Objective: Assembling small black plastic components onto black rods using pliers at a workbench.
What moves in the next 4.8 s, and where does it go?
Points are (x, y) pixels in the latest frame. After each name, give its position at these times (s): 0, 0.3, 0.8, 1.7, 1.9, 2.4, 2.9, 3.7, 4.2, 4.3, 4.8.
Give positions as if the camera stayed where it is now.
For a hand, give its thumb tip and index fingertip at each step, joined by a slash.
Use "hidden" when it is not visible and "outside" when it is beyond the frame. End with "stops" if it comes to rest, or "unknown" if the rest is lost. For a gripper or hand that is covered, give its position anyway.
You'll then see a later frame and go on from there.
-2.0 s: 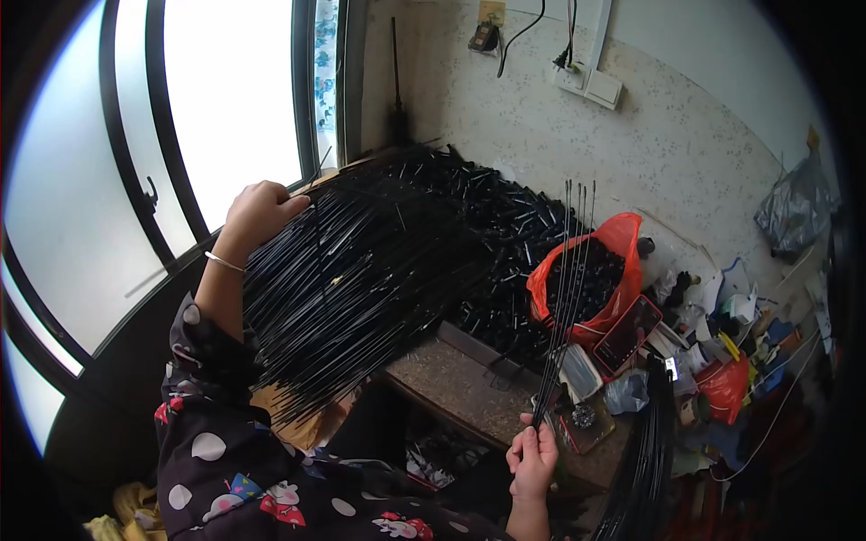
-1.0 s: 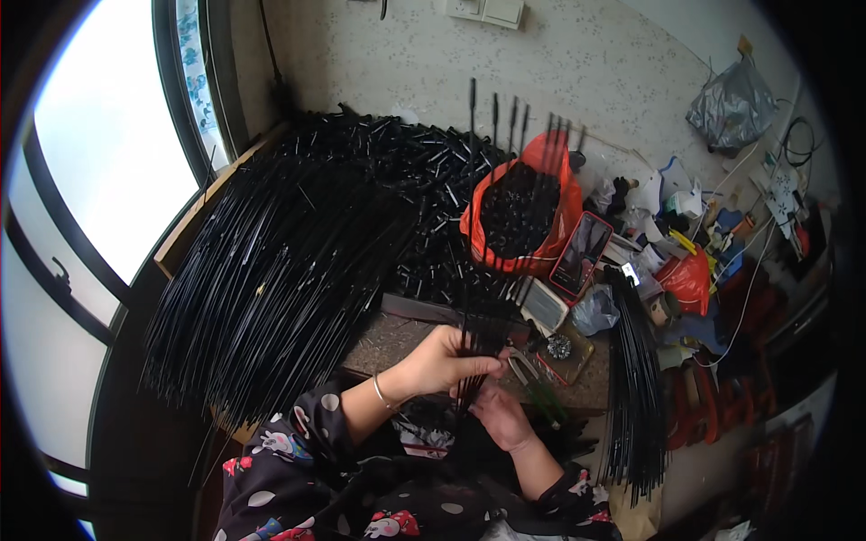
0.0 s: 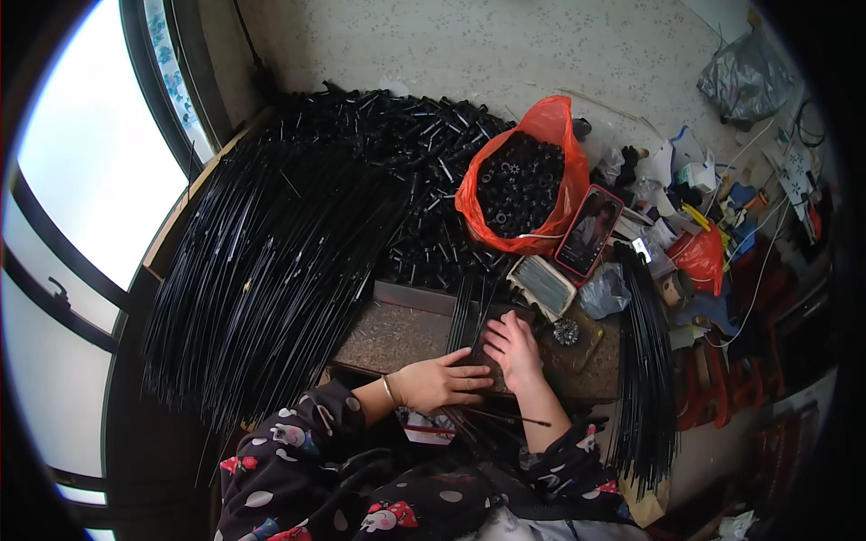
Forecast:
bundle of thin black rods: (460, 379) (459, 372) (457, 367) (468, 366) (467, 367) (460, 349) (460, 348) (457, 356) (446, 369) stops
thin metal wire: hidden hidden hidden hidden hidden (516, 303) (513, 356) (467, 380) (434, 431) (459, 430) (423, 463)
left hand: (453, 407)/(483, 398) (461, 409)/(477, 397) (463, 404)/(483, 378) (495, 402)/(508, 388) (487, 408)/(499, 398) (486, 363)/(494, 351) (499, 373)/(508, 359) (480, 402)/(487, 366) (438, 407)/(460, 364) stops
right hand: (519, 310)/(500, 317) (506, 289)/(495, 275) (468, 397)/(446, 380) (535, 342)/(486, 302) (541, 288)/(543, 287) (530, 306)/(527, 301) (536, 377)/(530, 365) (500, 382)/(485, 369) (529, 281)/(530, 280) (549, 289)/(550, 285) (520, 282)/(521, 280)

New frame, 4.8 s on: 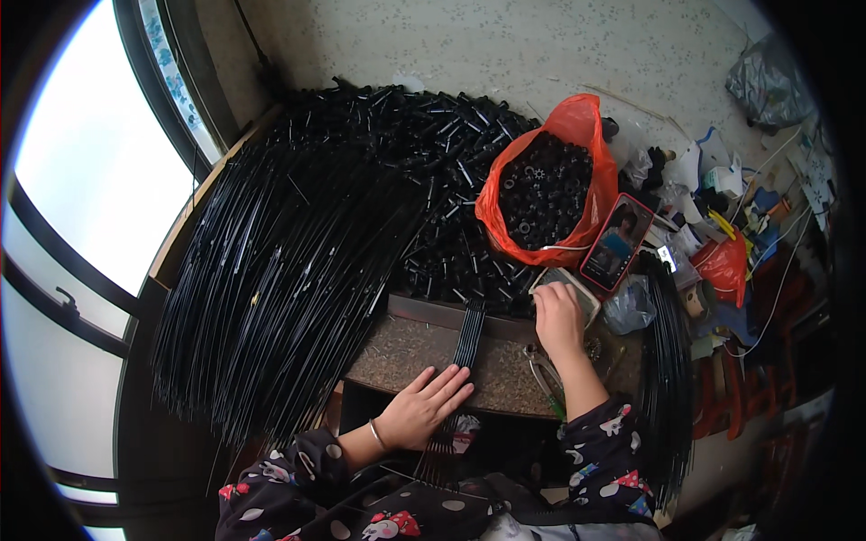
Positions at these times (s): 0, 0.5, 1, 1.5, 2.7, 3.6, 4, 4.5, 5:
thin metal wire: (433, 483) (439, 486) (447, 471) hidden (432, 472) (433, 503) (442, 503) (439, 508) (438, 491)
left hand: (449, 421)/(471, 383) (459, 437)/(474, 383) (452, 421)/(477, 382) (439, 406)/(462, 382) (442, 411)/(467, 379) (446, 427)/(472, 382) stops
right hand: (540, 295)/(541, 293) (480, 321)/(487, 295) (487, 306)/(491, 304) (684, 267)/(682, 264) (554, 295)/(556, 292) (503, 316)/(496, 312) (523, 322)/(518, 315) (502, 315)/(502, 309) (564, 302)/(565, 301)

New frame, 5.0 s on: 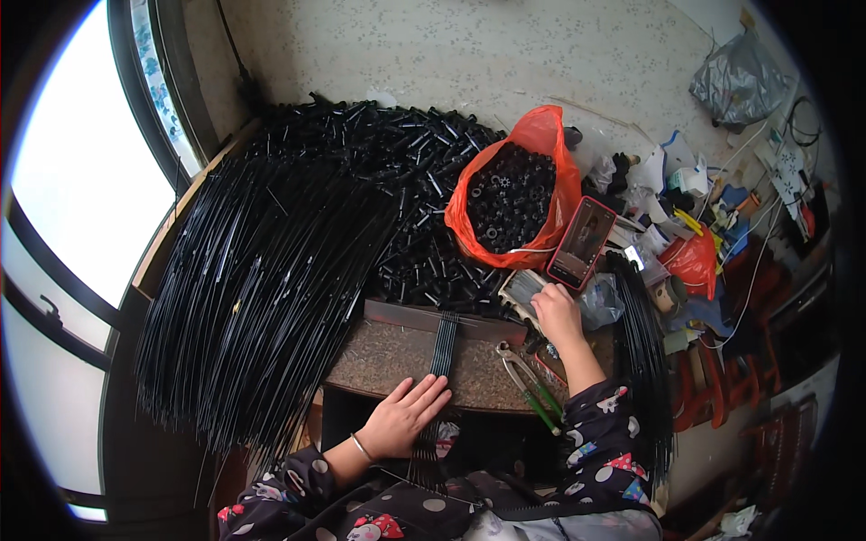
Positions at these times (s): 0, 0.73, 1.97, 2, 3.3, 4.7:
bundle of thin black rods: (434, 398) (437, 395) (442, 388) (443, 389) (453, 378) (483, 394)
thin metal wire: (424, 488) (428, 492) hidden hidden hidden (474, 380)
left hand: (425, 426)/(449, 390) (429, 435)/(450, 390) (447, 449)/(451, 389) (447, 447)/(452, 389) (424, 365)/(451, 364) (409, 199)/(408, 189)
right hand: (534, 303)/(536, 301) (495, 322)/(488, 320) (471, 311)/(467, 310) (471, 310)/(467, 308) (589, 331)/(563, 323) (482, 384)/(470, 382)

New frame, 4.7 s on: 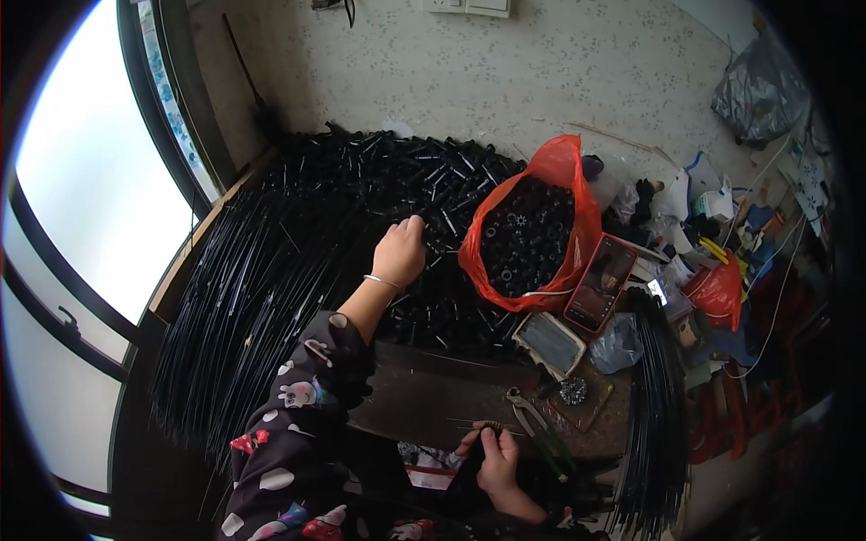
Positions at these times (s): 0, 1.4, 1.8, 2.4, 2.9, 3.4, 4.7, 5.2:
bundle of thin black rods: (489, 440) (448, 496) (443, 499) (440, 497) (437, 503) (435, 503) (428, 517) (431, 510)
black plastic tube fitting: hidden (429, 444) (442, 447) (438, 449) (439, 453) (435, 451) (424, 472) (441, 437)
black plastic tube fitting: hidden (394, 439) (400, 440) (393, 438) (401, 466) (395, 452) (385, 453) hidden
thin metal wire: (480, 425) (449, 455) (452, 455) (453, 455) (452, 457) hidden (438, 466) (442, 464)
left hand: (421, 237)/(419, 227) (423, 448)/(426, 438) (431, 454)/(437, 442) (424, 458)/(429, 446) (435, 472)/(438, 446) (430, 466)/(432, 448) (414, 482)/(419, 470) (445, 446)/(475, 438)
right hand: (488, 430)/(476, 427) (464, 457)/(463, 451) (455, 463)/(464, 453) (452, 460)/(461, 452) (451, 462)/(459, 452) (446, 463)/(442, 455) (437, 478)/(417, 476) (443, 474)/(440, 473)

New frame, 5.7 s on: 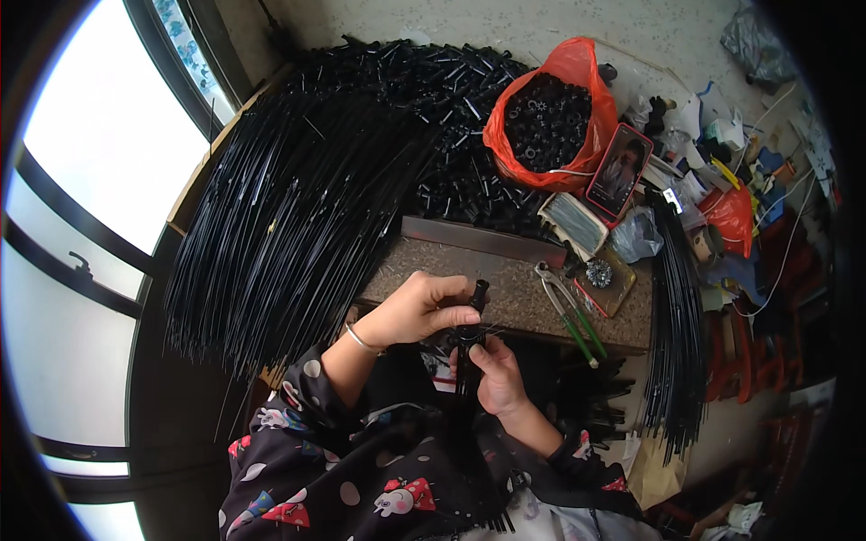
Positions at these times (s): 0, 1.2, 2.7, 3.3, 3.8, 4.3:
bundle of thin black rods: (467, 390) (469, 390) (483, 394) (450, 361) (459, 345) (464, 339)
black plastic tube fitting: (476, 304) (465, 314) (500, 366) (478, 336) (468, 305) (475, 308)
left hand: (473, 320)/(469, 305) (467, 327)/(465, 316) (479, 371)/(486, 355) (468, 379)/(470, 348) (480, 357)/(477, 309) (482, 343)/(487, 326)
right hand: (477, 344)/(469, 345) (474, 357)/(461, 347) (489, 382)/(477, 361) (470, 370)/(478, 355) (471, 342)/(489, 334) (480, 338)/(498, 324)

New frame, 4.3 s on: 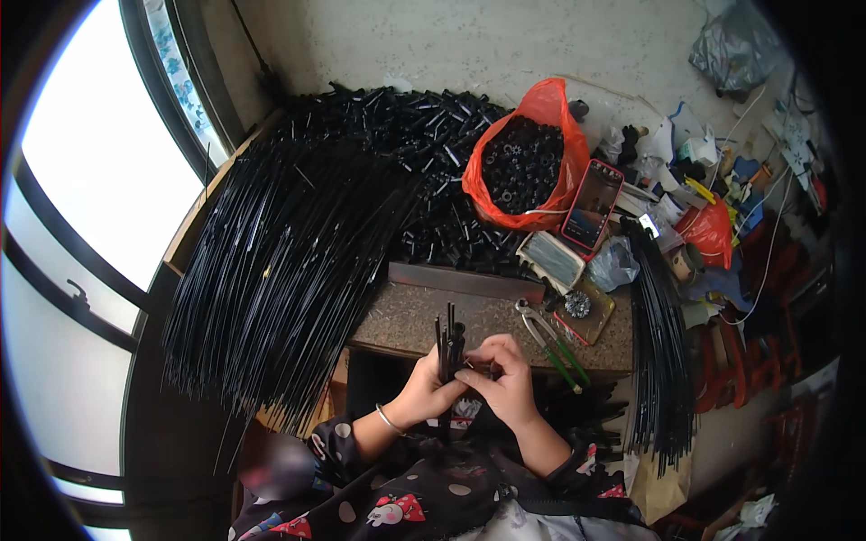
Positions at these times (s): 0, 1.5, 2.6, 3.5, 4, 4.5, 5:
bundle of thin black rods: (448, 372) (417, 340) (407, 320) (415, 322) (393, 327) (372, 326) (380, 319)
green-handled pliers: (549, 342) (492, 411) (508, 369) (482, 394) (478, 387) (522, 348) (499, 358)
black plastic tube fitting: (456, 344) (431, 313) (423, 308) (435, 309) (410, 310) (386, 314) (393, 303)
left hand: (465, 376)/(469, 360) (464, 412)/(457, 286) (459, 397)/(440, 318) (462, 371)/(446, 327) (465, 361)/(447, 320) (427, 353)/(400, 333) (406, 357)/(405, 327)
right hand: (462, 371)/(478, 357) (523, 446)/(503, 454) (521, 379)/(537, 350) (486, 441)/(461, 412) (465, 423)/(471, 409) (540, 413)/(536, 385) (544, 399)/(536, 379)

